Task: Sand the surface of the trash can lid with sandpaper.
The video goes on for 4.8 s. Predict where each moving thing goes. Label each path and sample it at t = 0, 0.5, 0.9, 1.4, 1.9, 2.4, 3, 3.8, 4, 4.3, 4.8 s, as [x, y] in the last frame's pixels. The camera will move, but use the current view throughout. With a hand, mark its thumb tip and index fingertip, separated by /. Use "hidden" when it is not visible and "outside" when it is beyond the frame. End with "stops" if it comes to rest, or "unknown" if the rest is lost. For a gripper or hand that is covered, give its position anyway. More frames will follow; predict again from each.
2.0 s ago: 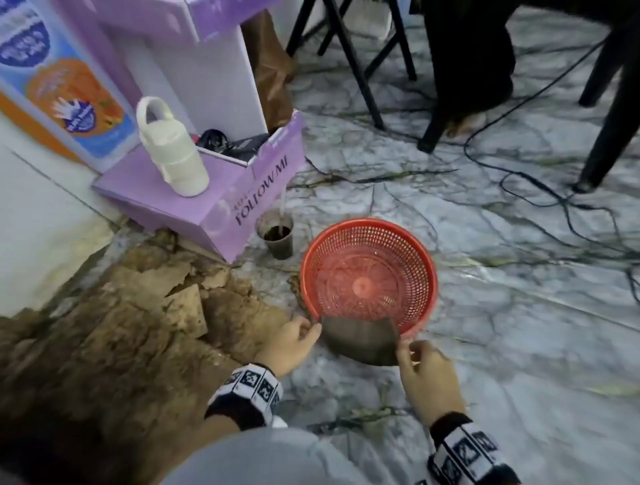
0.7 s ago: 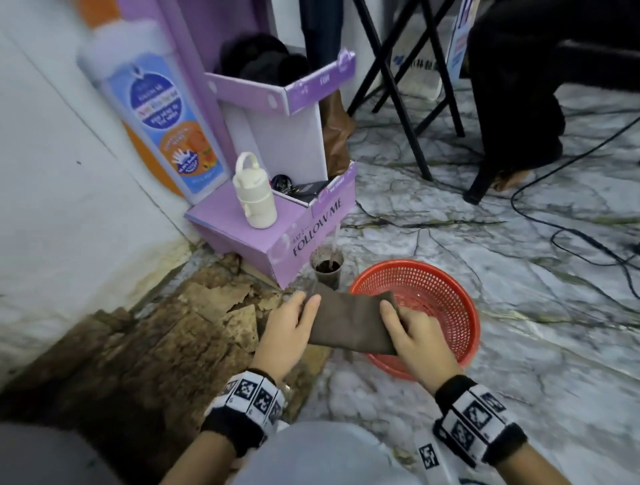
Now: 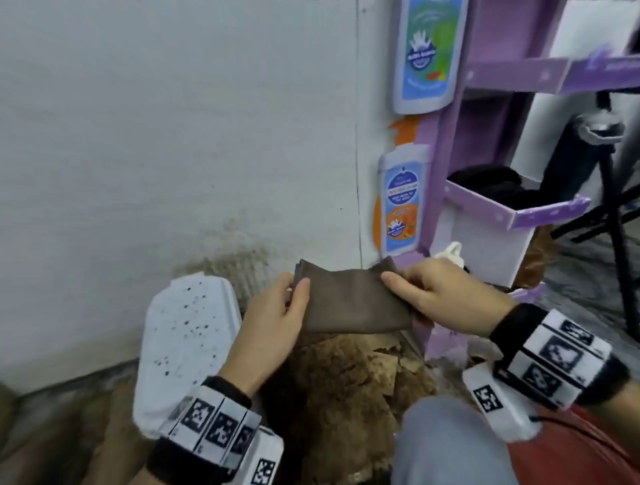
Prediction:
brown folded sandpaper: [352, 299] [214, 355] [207, 365] [198, 349] [201, 330] [202, 356] [201, 301] [202, 298] [203, 327] [204, 329] [192, 284]
left hand: [308, 278]/[307, 299] [186, 331]/[185, 334] [200, 326]/[199, 326] [152, 375]/[135, 348] [174, 401]/[129, 355] [174, 403]/[126, 356] [172, 400]/[122, 353] [172, 399]/[126, 353] [173, 401]/[126, 353] [172, 402]/[120, 355] [172, 398]/[123, 350]
right hand: [384, 272]/[419, 304] [240, 343]/[255, 377] [207, 386]/[245, 414] [182, 393]/[191, 354] [186, 345]/[194, 312] [190, 378]/[195, 338] [194, 318]/[195, 293] [194, 311]/[193, 288] [192, 344]/[193, 313] [193, 343]/[191, 312] [184, 291]/[181, 270]

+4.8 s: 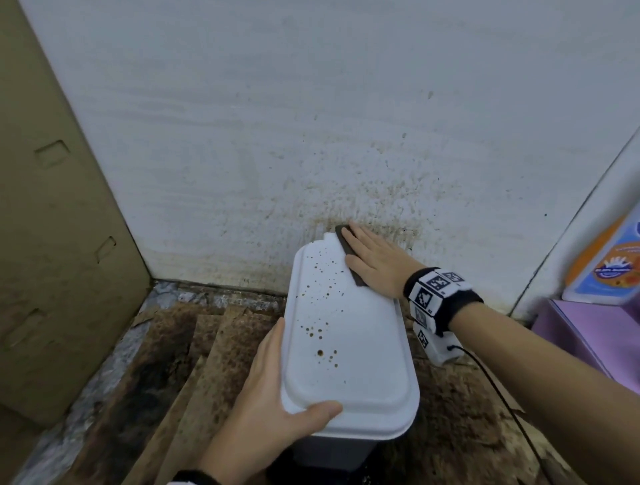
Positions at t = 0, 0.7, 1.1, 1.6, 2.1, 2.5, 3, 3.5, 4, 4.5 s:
brown folded sandpaper: [355, 250] [389, 345] [377, 282] [376, 275] [392, 382] [380, 304] [362, 256] [386, 337] [381, 321] [359, 252]
right hand: [347, 256]/[346, 228] [372, 365]/[367, 310] [359, 290]/[362, 259] [358, 284]/[363, 254] [366, 405]/[372, 341] [365, 313]/[364, 275] [357, 259]/[356, 233] [369, 353]/[366, 304] [362, 331]/[362, 287] [353, 255]/[358, 231]

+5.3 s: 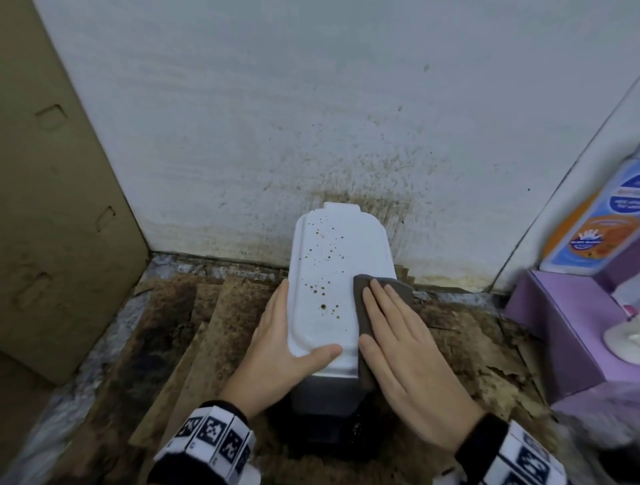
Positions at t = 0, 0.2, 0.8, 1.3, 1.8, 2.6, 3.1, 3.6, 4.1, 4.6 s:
brown folded sandpaper: [380, 320] [379, 290] [359, 222] [378, 288] [380, 316] [305, 309] [323, 310] [322, 285] [324, 221] [319, 265]
left hand: [337, 347]/[290, 272] [336, 347]/[286, 273] [335, 345]/[289, 270] [338, 347]/[290, 273] [336, 370]/[302, 269] [328, 378]/[274, 276] [345, 310]/[323, 260] [341, 288]/[330, 248] [332, 225]/[321, 204] [332, 274]/[323, 238]
right hand: [365, 340]/[367, 289] [366, 297]/[365, 259] [353, 224]/[354, 202] [361, 300]/[363, 262] [380, 325]/[364, 280] [284, 316]/[284, 270] [380, 309]/[391, 270] [381, 308]/[399, 268] [380, 301]/[396, 261] [379, 308]/[396, 265]

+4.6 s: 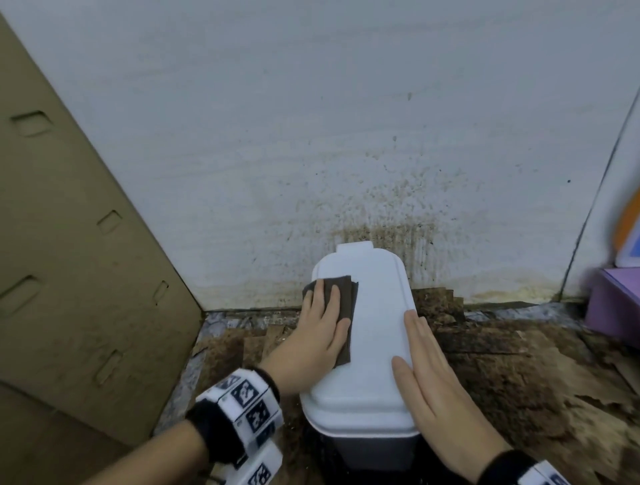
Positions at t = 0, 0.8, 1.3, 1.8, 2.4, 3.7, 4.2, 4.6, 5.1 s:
brown folded sandpaper: [332, 315] [335, 267] [330, 350] [332, 309] [334, 270] [334, 288] [332, 323] [332, 364] [335, 335]
left hand: [346, 322]/[334, 286] [343, 272]/[332, 250] [348, 355]/[334, 308] [346, 316]/[333, 282] [343, 276]/[331, 255] [345, 296]/[331, 269] [346, 333]/[332, 295] [351, 376]/[335, 324] [357, 337]/[340, 307]
right hand: [391, 357]/[405, 306] [388, 357]/[406, 305] [391, 361]/[407, 310] [391, 358]/[407, 309] [391, 359]/[406, 309] [373, 380]/[408, 308] [374, 413]/[411, 310] [376, 415]/[411, 310] [382, 432]/[414, 307]

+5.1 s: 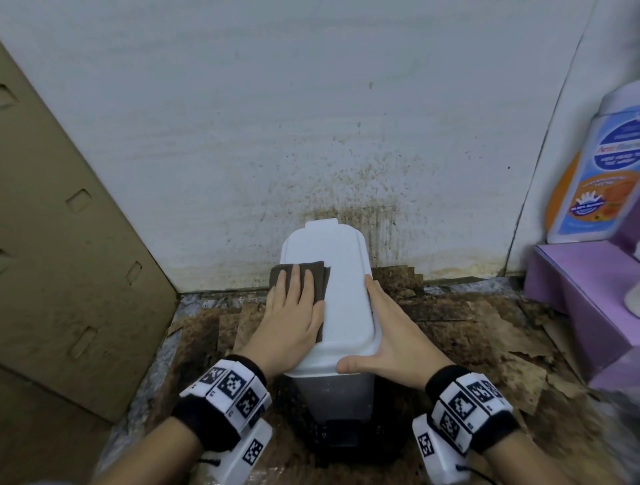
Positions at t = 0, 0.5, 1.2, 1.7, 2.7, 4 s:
brown folded sandpaper: [300, 295] [342, 303] [346, 303] [348, 309] [355, 283] [345, 311]
gray trash can with white lid: [330, 320] [330, 320] [330, 320] [330, 320] [330, 320] [303, 322]
left hand: [318, 295]/[305, 272] [362, 301]/[351, 271] [293, 314]/[296, 286] [297, 308]/[296, 283] [309, 315]/[299, 283] [281, 320]/[287, 286]
right hand: [334, 365]/[367, 268] [391, 273]/[377, 262] [300, 325]/[332, 286] [335, 335]/[354, 280] [344, 290]/[358, 258] [337, 318]/[351, 289]

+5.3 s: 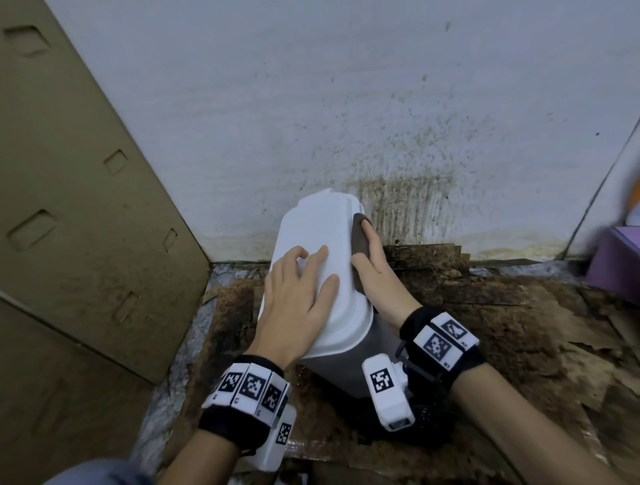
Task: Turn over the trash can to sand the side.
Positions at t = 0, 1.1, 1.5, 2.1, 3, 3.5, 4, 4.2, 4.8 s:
brown folded sandpaper: [360, 250] [349, 309] [330, 312] [386, 344] [377, 338] [378, 338] [359, 325] [388, 346] [330, 283]
left hand: [332, 277]/[327, 250] [315, 278]/[302, 248] [289, 282]/[277, 246] [297, 282]/[279, 245] [293, 282]/[278, 246] [303, 283]/[285, 245] stops
right hand: [353, 252]/[362, 216] [351, 312]/[352, 283] [324, 314]/[329, 282] [387, 343]/[393, 323] [380, 340]/[382, 315] [380, 339]/[386, 316] [360, 327]/[360, 298] [392, 349]/[395, 326] [325, 281]/[329, 251]

